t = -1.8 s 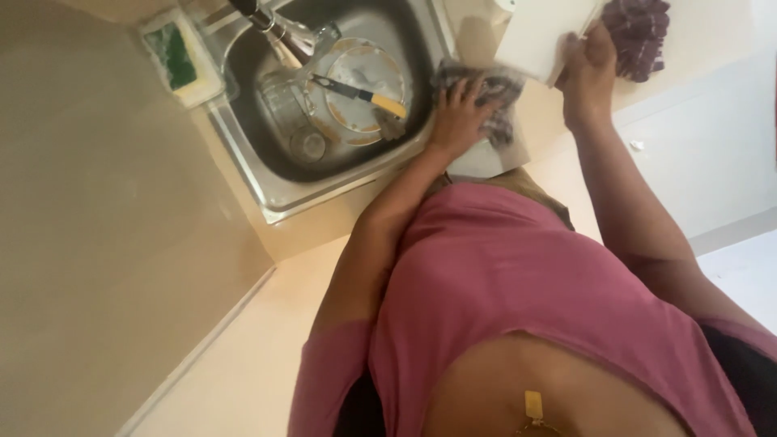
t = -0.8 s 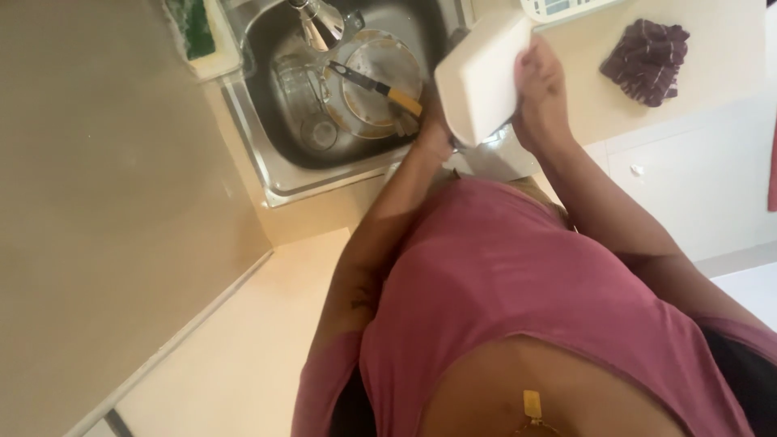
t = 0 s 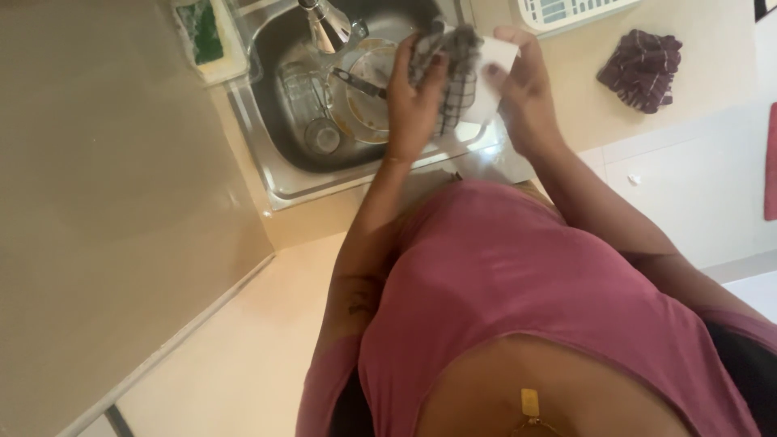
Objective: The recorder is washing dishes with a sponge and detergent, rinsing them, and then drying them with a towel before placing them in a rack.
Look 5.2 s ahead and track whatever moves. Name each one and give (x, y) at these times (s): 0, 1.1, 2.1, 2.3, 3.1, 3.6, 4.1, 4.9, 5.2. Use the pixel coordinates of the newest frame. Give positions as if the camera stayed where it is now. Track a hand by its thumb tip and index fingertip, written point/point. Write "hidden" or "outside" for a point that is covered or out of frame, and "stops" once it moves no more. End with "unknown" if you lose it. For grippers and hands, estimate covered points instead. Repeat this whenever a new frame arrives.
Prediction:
white plastic cutlery holder: (488, 78) (515, 81) (517, 92) (491, 107) (477, 115) (470, 129) (525, 100) (573, 97) (662, 66)
grey checkered towel: (447, 73) (404, 69) (455, 106) (445, 124) (466, 204) (504, 212) (475, 175) (547, 80) (656, 37)
left hand: (425, 60)/(410, 36) (376, 94)/(408, 82) (440, 134)/(448, 102) (471, 140)/(479, 126) (485, 175)/(489, 157) (484, 184)/(489, 162) (455, 178)/(459, 160) (537, 121)/(538, 115) (614, 106)/(608, 85)
right hand: (496, 69)/(499, 31) (553, 53)/(503, 50) (535, 71)/(509, 52) (503, 84)/(499, 61) (493, 173)/(477, 97) (487, 158)/(471, 116) (559, 125)/(525, 58) (640, 127)/(693, 39) (660, 88)/(677, 15)

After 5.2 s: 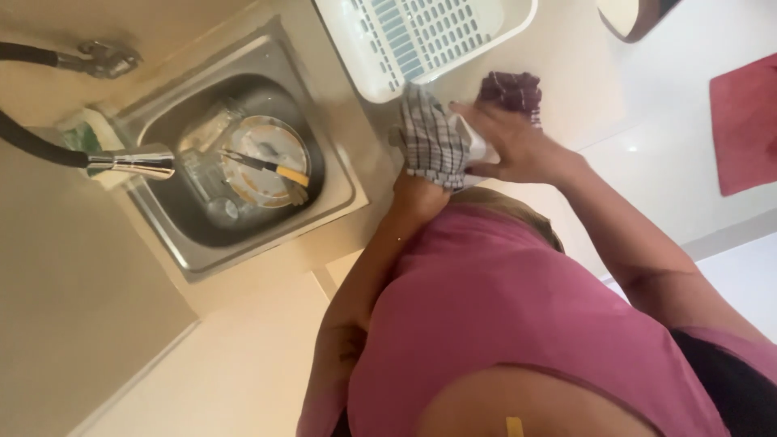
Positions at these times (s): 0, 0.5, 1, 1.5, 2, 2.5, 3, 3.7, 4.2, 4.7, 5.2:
white plastic cutlery holder: (474, 141) (528, 56) (476, 70) outside outside outside (488, 22) (465, 86) (473, 117) outside (510, 6)
grey checkered towel: (432, 140) (420, 115) (443, 126) stops
left hand: (454, 175)/(446, 155) (460, 124)/(444, 121) (477, 76)/(453, 70) (444, 118)/(434, 102) (426, 128)/(418, 115) (427, 128)/(421, 116) (443, 100)/(455, 53) (421, 104)/(435, 100) (483, 140)/(465, 117) (515, 24)/outside (495, 13)/(491, 8)
right hand: (466, 171)/(454, 109) (551, 73)/(530, 26) (533, 72)/(538, 9) (502, 2)/outside (491, 28)/outside (495, 11)/(503, 19) (498, 71)/(487, 67) (492, 86)/(470, 87) (496, 147)/(494, 104) (611, 66)/(605, 32) (626, 32)/(613, 18)

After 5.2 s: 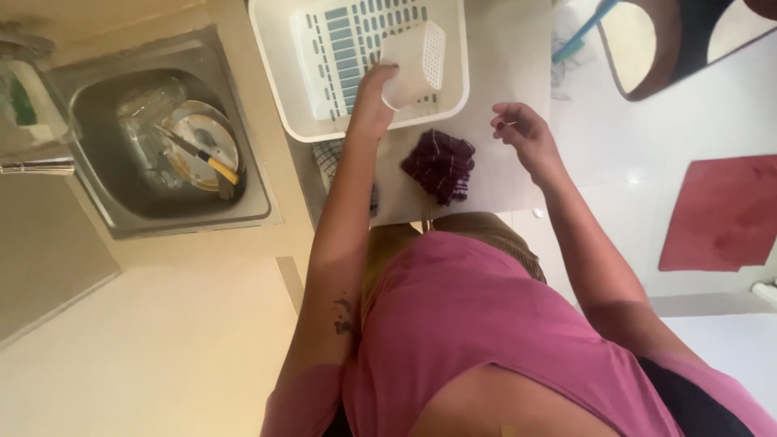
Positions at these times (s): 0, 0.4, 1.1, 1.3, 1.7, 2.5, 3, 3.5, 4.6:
white plastic cutlery holder: (413, 63) (403, 74) (401, 74) (400, 72) (412, 70) stops
left hand: (391, 68)/(397, 58) (409, 81)/(387, 62) (419, 80)/(408, 53) (420, 80)/(408, 54) (438, 82)/(419, 53) (399, 83)/(386, 61) (414, 78)/(404, 59) (407, 73)/(398, 56) (401, 69)/(398, 55)
right hand: (500, 130)/(495, 111) (468, 95)/(471, 74) (427, 101)/(429, 74) (429, 100)/(427, 81) (437, 100)/(432, 84) (407, 80)/(415, 75) (411, 76)/(402, 47) (410, 74)/(426, 53) (407, 67)/(417, 59)

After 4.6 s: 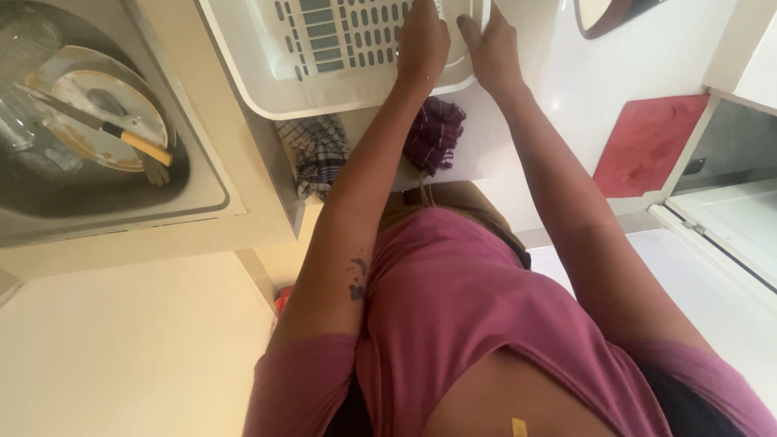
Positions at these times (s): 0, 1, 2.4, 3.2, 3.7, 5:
white plastic cutlery holder: (455, 27) (447, 26) hidden outside stops
yellow-handled knife: (109, 127) (109, 127) (109, 127) (109, 127) (109, 127) (39, 116)
left hand: (434, 19)/outside (431, 9)/(422, 3) (472, 0)/(463, 11) (359, 35)/(372, 14) (260, 185)/(257, 168) (105, 201)/(96, 185)
right hand: (463, 18)/(471, 8) (455, 19)/(472, 8) outside (497, 43)/(509, 21) (391, 137)/(389, 105) (93, 155)/(64, 114)

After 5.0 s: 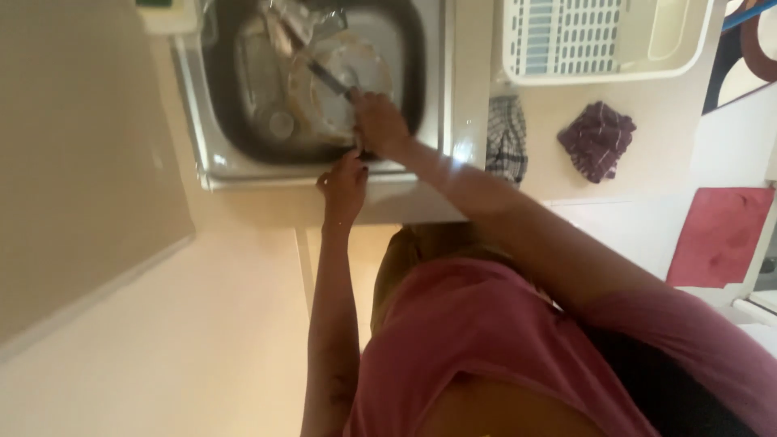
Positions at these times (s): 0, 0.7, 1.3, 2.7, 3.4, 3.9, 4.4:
green and yellow sponge: (160, 7) (160, 7) (160, 7) (160, 7) (235, 23) (289, 35) (391, 54)
yellow-handled knife: (347, 92) (399, 53) hidden hidden hidden hidden hidden
bunch of metal cutlery: hidden (363, 105) (380, 82) (368, 73) (353, 83) (345, 90) (363, 66)
left hand: (363, 170)/(360, 156) (371, 111)/(364, 106) (376, 119)/(374, 102) (372, 93)/(370, 89) (365, 95)/(367, 94) (353, 88)/(357, 83) (373, 91)/(369, 86)
right hand: (361, 132)/(358, 96) (384, 117)/(411, 80) (375, 91)/(381, 86) (284, 55)/(284, 43) unknown

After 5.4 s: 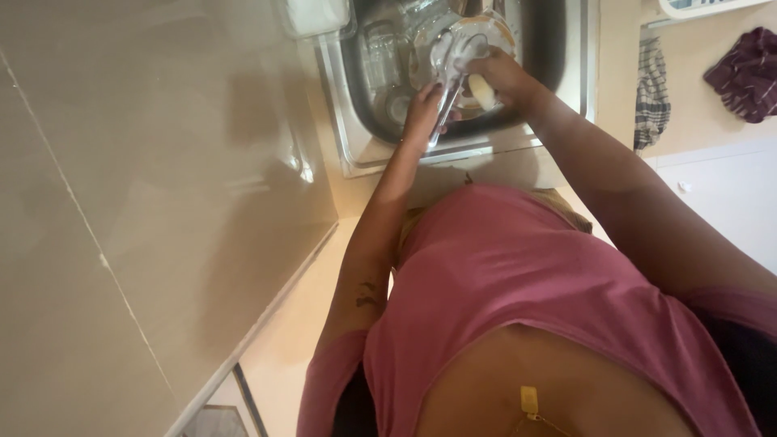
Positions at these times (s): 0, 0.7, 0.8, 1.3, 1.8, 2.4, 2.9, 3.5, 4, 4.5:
green and yellow sponge: (481, 87) (481, 55) (481, 53) (500, 53) (452, 61) (469, 57) (462, 110) (379, 42) (333, 8) (333, 8)
bunch of metal cutlery: (452, 80) (450, 81) (449, 81) (445, 83) (444, 90) (456, 87) (457, 95) (408, 89) (442, 110) (479, 99)
left hand: (442, 87)/(450, 85) (453, 99)/(457, 104) (452, 101)/(456, 108) (442, 104)/(442, 101) (441, 100)/(445, 102) (457, 92)/(465, 102) (443, 75)/(455, 68) (383, 69)/(386, 73) (430, 74)/(430, 67) (459, 50)/(474, 56)
right hand: (460, 63)/(458, 57) (470, 68)/(469, 52) (473, 68)/(470, 51) (493, 61)/(503, 36) (464, 70)/(461, 59) (471, 67)/(464, 53) (449, 93)/(449, 94) (396, 48)/(408, 43) (415, 93)/(410, 72) outside

